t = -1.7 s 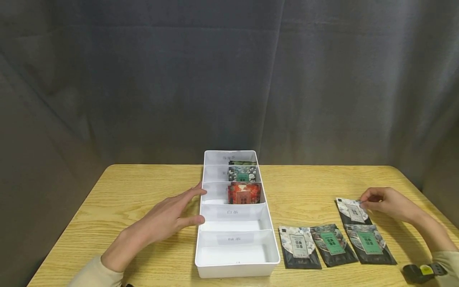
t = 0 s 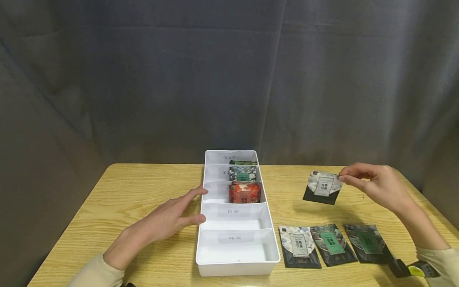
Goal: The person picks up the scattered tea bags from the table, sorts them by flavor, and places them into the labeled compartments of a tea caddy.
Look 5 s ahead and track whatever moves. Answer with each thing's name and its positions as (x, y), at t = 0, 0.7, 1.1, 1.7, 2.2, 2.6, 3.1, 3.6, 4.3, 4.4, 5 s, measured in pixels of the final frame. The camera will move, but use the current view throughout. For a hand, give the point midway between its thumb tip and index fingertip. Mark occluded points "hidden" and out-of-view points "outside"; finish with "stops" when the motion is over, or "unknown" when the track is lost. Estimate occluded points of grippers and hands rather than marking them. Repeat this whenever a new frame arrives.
white and black tea bag: (323, 188) (294, 190) (276, 194) (254, 203) (248, 221) (248, 228) stops
right hand: (334, 177) (309, 178) (293, 182) (273, 192) (263, 210) (264, 224) (276, 216) (287, 211) (295, 221) (296, 222) (300, 224)

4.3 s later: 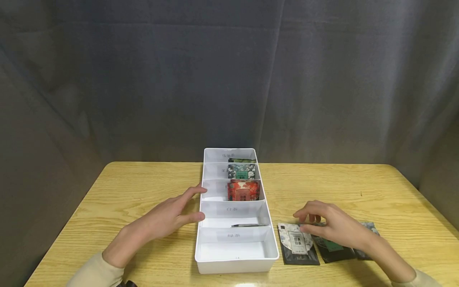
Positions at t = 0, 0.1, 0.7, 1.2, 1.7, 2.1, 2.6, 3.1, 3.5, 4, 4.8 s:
white and black tea bag: (298, 244) (298, 244) (298, 244) (297, 245) (296, 238) (300, 212) (276, 198) (255, 203) (250, 214) (249, 221) (248, 222)
right hand: (294, 219) (295, 220) (298, 222) (299, 225) (303, 218) (315, 197) (294, 186) (271, 190) (265, 202) (265, 218) (297, 207)

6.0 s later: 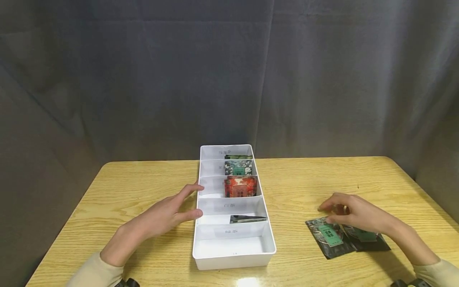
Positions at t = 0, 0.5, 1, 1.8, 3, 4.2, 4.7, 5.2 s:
green and black tea bag: (330, 236) (330, 236) (329, 235) (324, 222) (296, 215) (255, 240) (252, 249) (253, 252)
right hand: (318, 210) (321, 217) (321, 218) (322, 205) (306, 204) (267, 230) (262, 242) (274, 237)

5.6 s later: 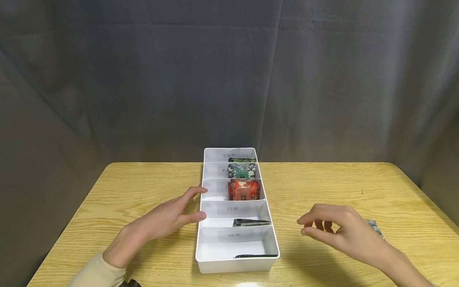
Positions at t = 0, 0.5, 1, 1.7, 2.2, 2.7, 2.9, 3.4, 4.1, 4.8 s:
green and black tea bag: (374, 228) (374, 228) (374, 228) (374, 228) (374, 228) (370, 241) (361, 234) hidden (297, 246) (257, 242)
right hand: (299, 226) (323, 217) (335, 210) (354, 210) (358, 218) (361, 220) (358, 215) (349, 204) (303, 205) (269, 218)

